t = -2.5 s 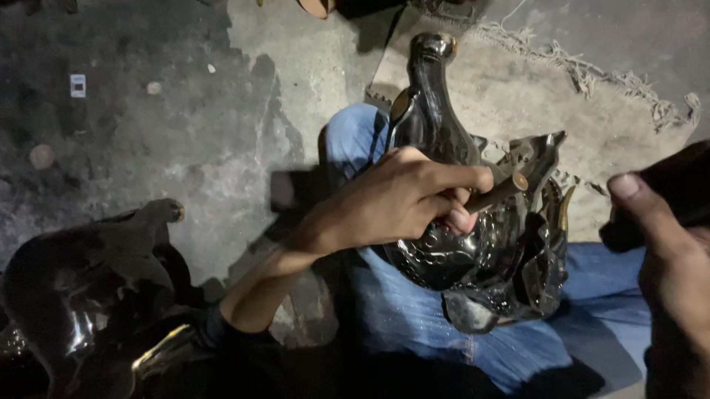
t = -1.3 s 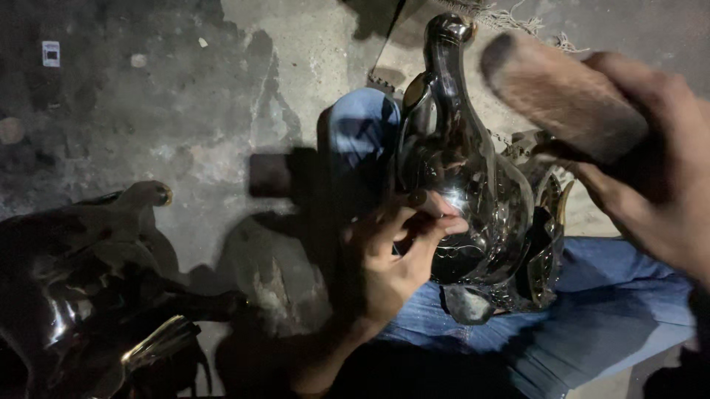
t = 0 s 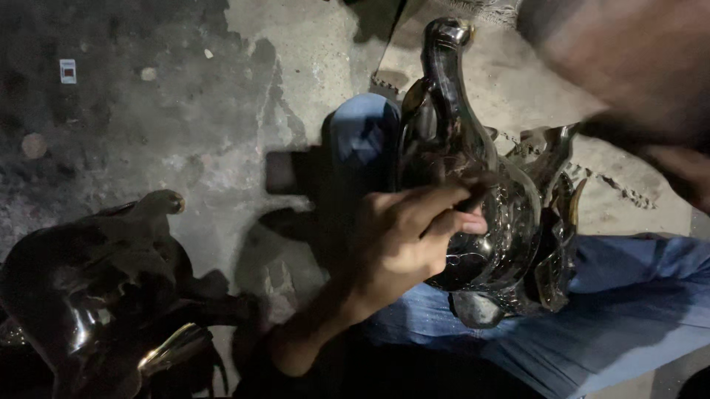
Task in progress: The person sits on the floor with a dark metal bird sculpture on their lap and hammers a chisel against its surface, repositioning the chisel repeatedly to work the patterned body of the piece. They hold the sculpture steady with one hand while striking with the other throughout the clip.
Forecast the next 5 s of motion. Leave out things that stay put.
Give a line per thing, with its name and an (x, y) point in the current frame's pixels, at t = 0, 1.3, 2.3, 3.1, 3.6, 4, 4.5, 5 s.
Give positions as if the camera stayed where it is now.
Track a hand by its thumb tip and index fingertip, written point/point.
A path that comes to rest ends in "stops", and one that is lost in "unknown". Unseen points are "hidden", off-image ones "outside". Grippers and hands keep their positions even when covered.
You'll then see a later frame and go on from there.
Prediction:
metal chisel: (477, 194) (544, 240) (547, 236) (453, 78) (486, 161) (485, 166) (463, 159) (423, 163)
wooden striking block: (627, 61) (642, 271) (652, 301) (676, 251) (643, 244) (663, 182) (555, 116) (506, 110)
left hand: (464, 213)/(474, 200) (491, 215)/(549, 214) (502, 226)/(561, 225) (463, 136)/(468, 124) (454, 178)/(488, 140) (450, 180)/(486, 150) (429, 175)/(457, 147) (409, 180)/(411, 162)
right hand: (584, 153)/(544, 93) (623, 270)/(652, 248) (608, 279)/(647, 278) (646, 234)/(652, 241) (658, 212)/(641, 223) (659, 196)/(654, 195) (604, 143)/(598, 121) (557, 98)/(541, 80)

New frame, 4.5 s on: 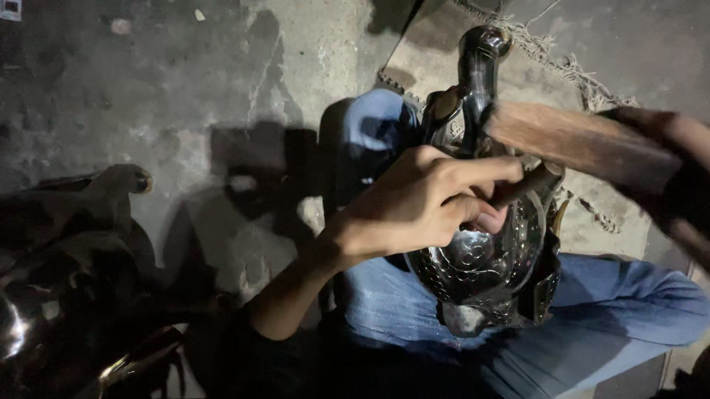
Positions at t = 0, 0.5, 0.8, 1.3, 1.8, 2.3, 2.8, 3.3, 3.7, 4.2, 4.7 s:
metal chisel: (522, 186) (487, 188) (471, 188) (447, 192) (438, 206) (427, 223) (421, 223) (379, 176) (379, 172) (382, 175) (416, 169)
wooden striking block: (588, 146) (545, 135) (527, 132) (466, 88) (455, 152) (439, 184) (343, 184) (513, 127) (499, 88) (384, 105) (450, 117)
left hand: (480, 198)/(517, 172) (465, 203)/(475, 184) (457, 207)/(461, 201) (442, 216)/(447, 208) (437, 228)/(441, 225) (434, 230)/(437, 231) (437, 236)/(434, 229) (411, 199)/(399, 179) (413, 193)/(395, 185) (409, 194)/(396, 187) (416, 192)/(421, 185)
right hand: (636, 180)/(629, 157) (605, 131)/(586, 109) (606, 94)/(572, 89) (588, 119)/(548, 83) (567, 126)/(508, 88) (554, 140)/(493, 107) (552, 161)/(489, 135) (570, 180)/(555, 87) (545, 132)/(532, 57) (506, 59)/(495, 47) (533, 66)/(525, 50)

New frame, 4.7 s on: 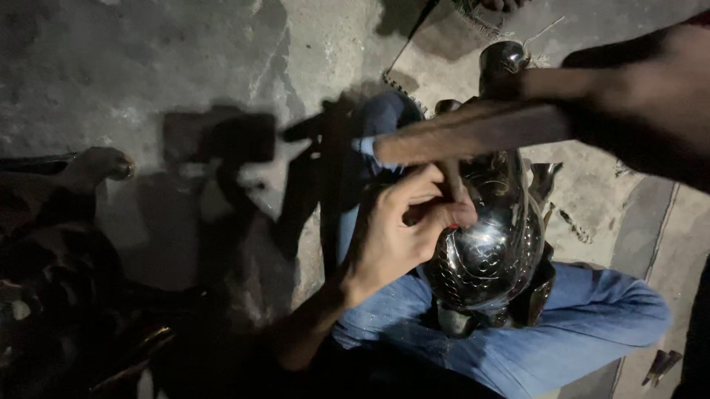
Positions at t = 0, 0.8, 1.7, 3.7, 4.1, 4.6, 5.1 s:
metal chisel: (455, 185) (502, 196) (537, 266) (430, 196) (413, 208) (417, 213) (445, 206)
wooden striking block: (477, 133) (582, 166) (643, 300) (611, 156) (482, 140) (323, 152) (404, 173)
left hand: (453, 208)/(459, 202) (480, 214)/(498, 198) (493, 256)/(546, 251) (442, 219)/(438, 215) (437, 227)/(429, 221) (440, 227)/(440, 219) (451, 224)/(456, 219)
right hand: (567, 93)/(557, 75) (595, 136)/(595, 116) (641, 286)/(658, 280) (592, 194)/(613, 158) (563, 129)/(570, 90) (423, 183)/(390, 111) (547, 146)/(511, 106)

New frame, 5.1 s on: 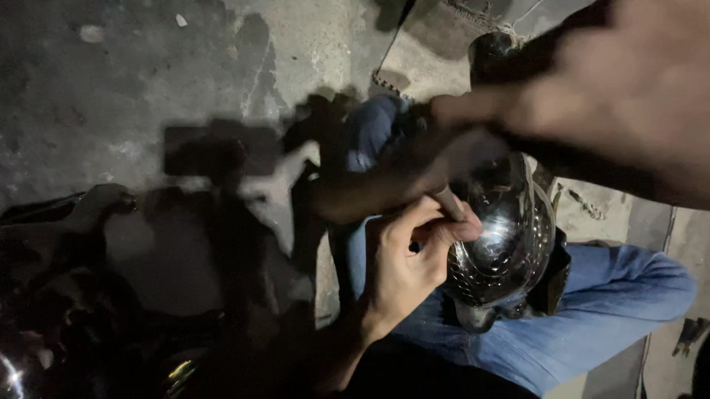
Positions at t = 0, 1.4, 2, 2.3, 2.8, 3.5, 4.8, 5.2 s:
metal chisel: (451, 205) (552, 288) (447, 219) (444, 213) (432, 220) (427, 241) (497, 228) (520, 221)
wooden striking block: (405, 175) (684, 269) (670, 170) (607, 80) (436, 134) (391, 151) (537, 176) (603, 183)
left hand: (460, 223)/(464, 218) (484, 245)/(559, 264) (452, 229)/(457, 231) (447, 229)/(458, 228) (459, 238)/(454, 236) (463, 249)/(453, 243) (481, 233)/(493, 228) (503, 234)/(516, 216)
right hand: (550, 131)/(508, 94) (626, 274)/(660, 239) (618, 177)/(640, 160) (591, 119)/(606, 92) (547, 32)/(506, 25) (507, 142)/(494, 113) (622, 170)/(600, 118) (662, 217)/(656, 150)

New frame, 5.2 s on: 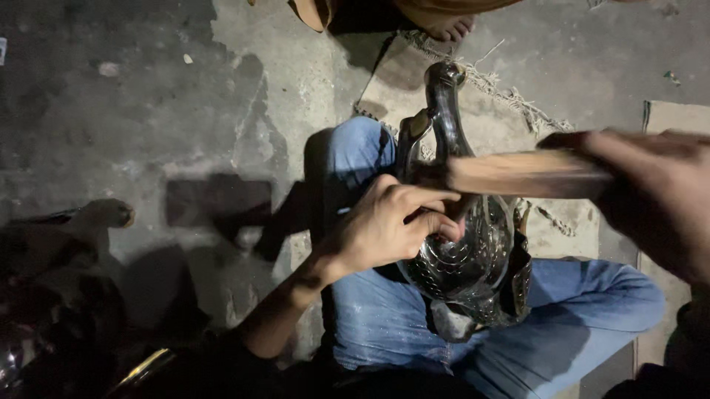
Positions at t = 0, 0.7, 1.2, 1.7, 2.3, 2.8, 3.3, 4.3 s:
metal chisel: (461, 207) (488, 247) (435, 183) (398, 219) (397, 219) (365, 233) (386, 242) (393, 237)
wooden striking block: (535, 175) (643, 250) (648, 270) (628, 194) (390, 167) (408, 122) (420, 134) (394, 226)
left hand: (448, 220)/(458, 203) (453, 238)/(497, 237) (438, 206)/(450, 199) (428, 240)/(398, 215) (423, 237)/(412, 228) (404, 241)/(391, 235) (420, 249)/(407, 239) (418, 256)/(407, 240)
right hand: (585, 199)/(572, 143) (594, 240)/(607, 247) (578, 272)/(609, 267) (568, 224)/(589, 199) (515, 151)/(500, 81) (508, 131)/(480, 69) (505, 158)/(474, 93) (477, 204)/(360, 200)

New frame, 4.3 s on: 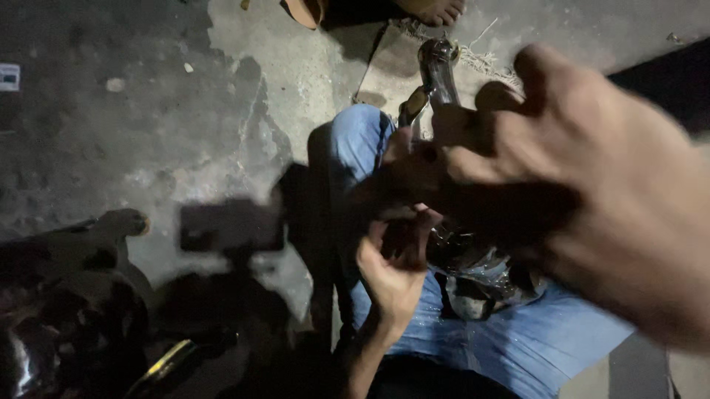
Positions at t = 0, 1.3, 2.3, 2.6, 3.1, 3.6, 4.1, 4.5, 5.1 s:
metal chisel: (402, 213) (473, 183) (521, 231) (532, 236) (534, 238) (539, 258) (536, 247) (518, 215) (425, 210)
wooden striking block: (399, 186) (559, 126) (615, 245) (665, 268) (629, 277) (628, 285) (632, 272) (590, 243) (550, 147)
left hand: (428, 230)/(416, 215) (464, 204)/(472, 191) (482, 227)/(529, 214) (487, 242)/(540, 218) (496, 235)/(548, 226) (514, 249)/(557, 257) (499, 239)/(558, 228) (472, 221)/(514, 203) (441, 216)/(431, 205)
right hand: (480, 157)/(364, 162) (531, 118)/(522, 75) (603, 228)/(610, 217) (650, 273)/(653, 266) (589, 286)/(621, 248) (573, 281)/(619, 257) (603, 273)/(624, 261) (588, 267)/(610, 242) (567, 196)/(569, 127)

